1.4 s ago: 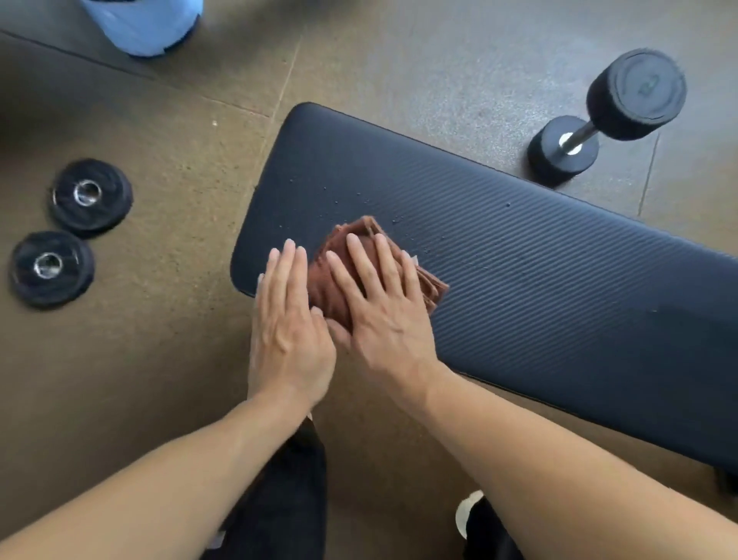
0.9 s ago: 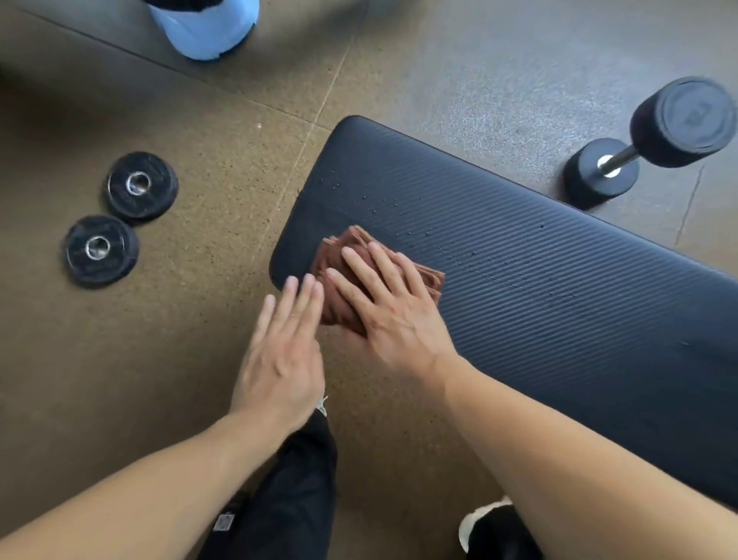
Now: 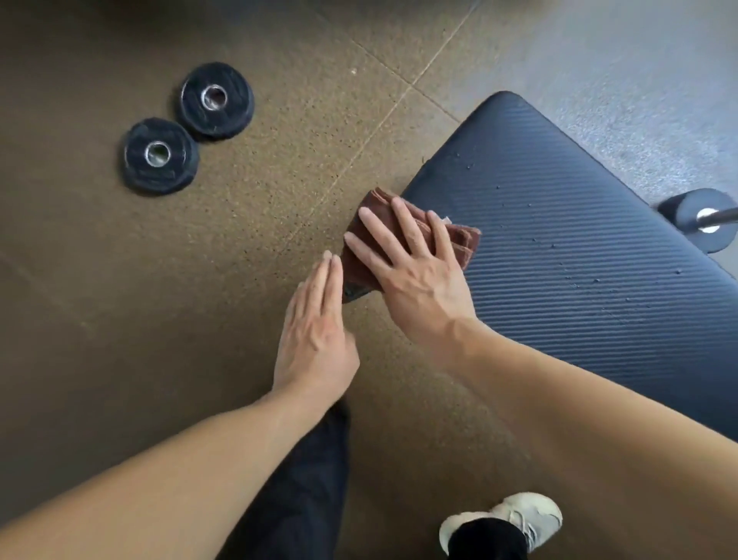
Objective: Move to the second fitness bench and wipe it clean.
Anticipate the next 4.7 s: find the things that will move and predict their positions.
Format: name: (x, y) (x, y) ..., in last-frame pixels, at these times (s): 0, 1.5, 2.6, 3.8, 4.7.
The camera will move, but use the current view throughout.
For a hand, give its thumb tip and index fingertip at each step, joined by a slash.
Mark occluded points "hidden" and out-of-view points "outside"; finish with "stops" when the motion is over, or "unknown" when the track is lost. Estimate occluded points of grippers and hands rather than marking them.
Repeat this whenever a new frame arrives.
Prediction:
brown towel: (406, 240) (567, 373) (498, 183) (486, 151) (558, 199)
left hand: (342, 323)/(328, 252) (488, 350)/(527, 279) (424, 233)/(395, 185) (449, 285)/(415, 156) (411, 295)/(420, 149)
right hand: (386, 276)/(352, 228) (554, 359)/(587, 317) (429, 204)/(486, 155) (459, 121)/(471, 92) (548, 169)/(573, 130)

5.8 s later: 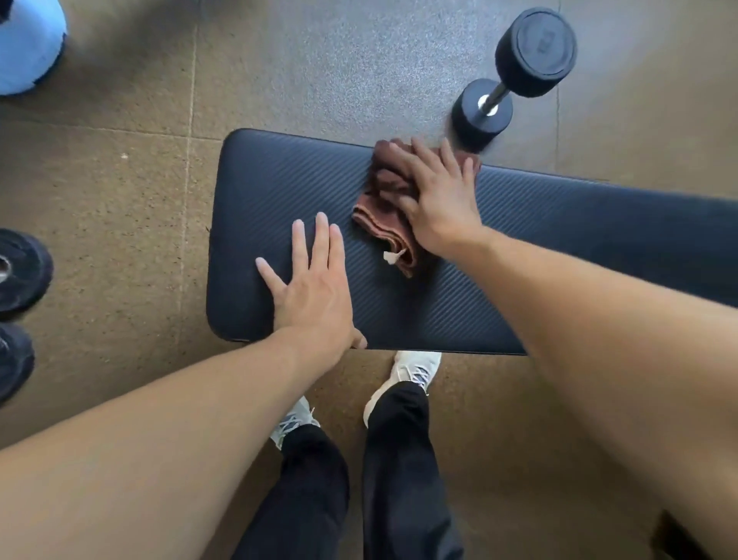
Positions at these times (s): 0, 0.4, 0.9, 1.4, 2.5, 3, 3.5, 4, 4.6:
brown towel: (406, 202) (414, 302) (472, 216) (490, 295) (572, 282) (574, 283) (656, 241) (655, 285) (681, 302)
left hand: (369, 340)/(329, 221) (333, 306)/(328, 224) (375, 348)/(328, 227) (453, 333)/(447, 212) (507, 293)/(509, 171) (503, 292)/(512, 173) (550, 315)/(566, 231) (630, 350)/(590, 248) (629, 348)/(591, 246)
right hand: (395, 196)/(393, 151) (393, 333)/(395, 306) (468, 202)/(468, 155) (473, 320)/(471, 292) (560, 293)/(567, 254) (565, 293)/(561, 257) (649, 263)/(648, 224) (651, 292)/(642, 255) (676, 327)/(675, 302)

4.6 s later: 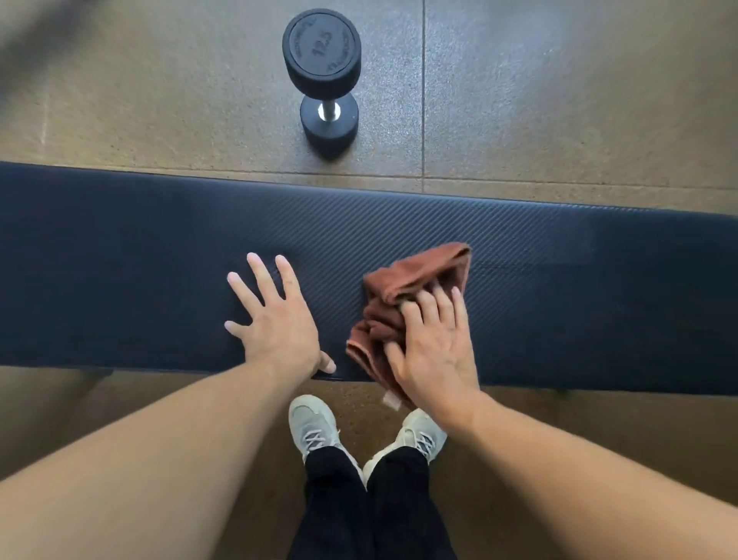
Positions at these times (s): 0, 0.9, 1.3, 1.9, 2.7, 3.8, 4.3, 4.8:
brown towel: (404, 314) (536, 263) (490, 290) (650, 246) (693, 229) (732, 367) (434, 328) (158, 324)
left hand: (339, 366)/(276, 255) (412, 356)/(385, 281) (430, 358)/(408, 283) (624, 298)/(592, 195) (638, 328)/(618, 190) (577, 385)/(553, 311) (320, 407)/(308, 346) (207, 490)/(144, 448)
right hand: (389, 342)/(404, 314) (521, 260)/(533, 218) (469, 311)/(471, 262) (656, 214)/(658, 207) (689, 190)/(691, 196) (708, 374)/outside (423, 385)/(406, 343) (182, 376)/(125, 350)

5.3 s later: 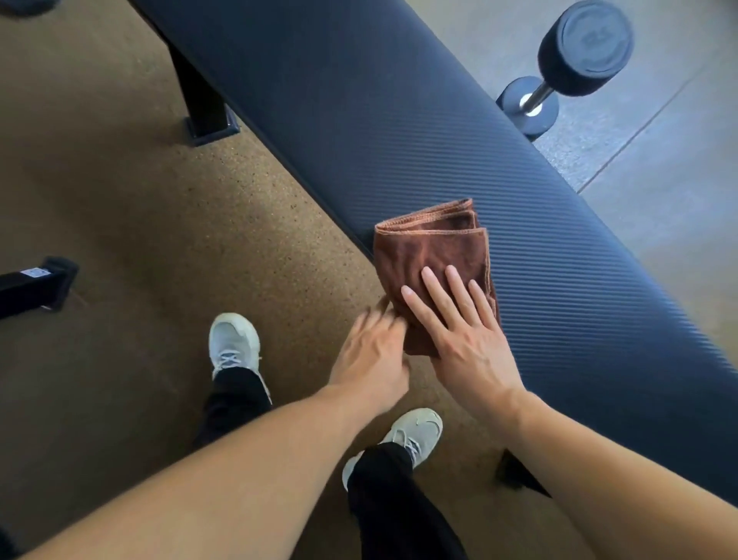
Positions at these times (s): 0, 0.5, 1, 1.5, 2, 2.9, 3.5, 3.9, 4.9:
brown towel: (434, 268) (314, 146) outside outside outside (455, 109) (728, 404) outside (212, 143)
left hand: (408, 353)/(410, 305) (250, 214)/(266, 182) (85, 92)/(60, 21) (114, 3)/outside outside (452, 234)/(453, 126) (669, 459)/(733, 410) (630, 424)/(701, 399) (195, 147)/(227, 124)
right hand: (439, 340)/(409, 283) (323, 212)/(279, 158) (134, 10)/outside outside outside (481, 102)/(485, 96) outside outside (192, 140)/(200, 101)

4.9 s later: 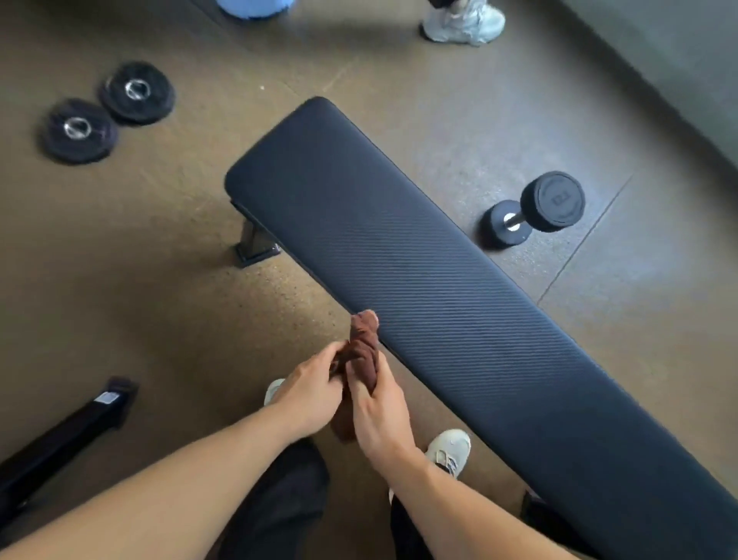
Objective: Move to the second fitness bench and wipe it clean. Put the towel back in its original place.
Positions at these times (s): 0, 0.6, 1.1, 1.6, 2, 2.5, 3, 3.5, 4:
brown towel: (359, 364) outside outside hidden hidden hidden hidden outside outside
left hand: (348, 367)/(356, 338) outside unknown
right hand: (351, 368)/(351, 339) outside/(16, 252) outside unknown

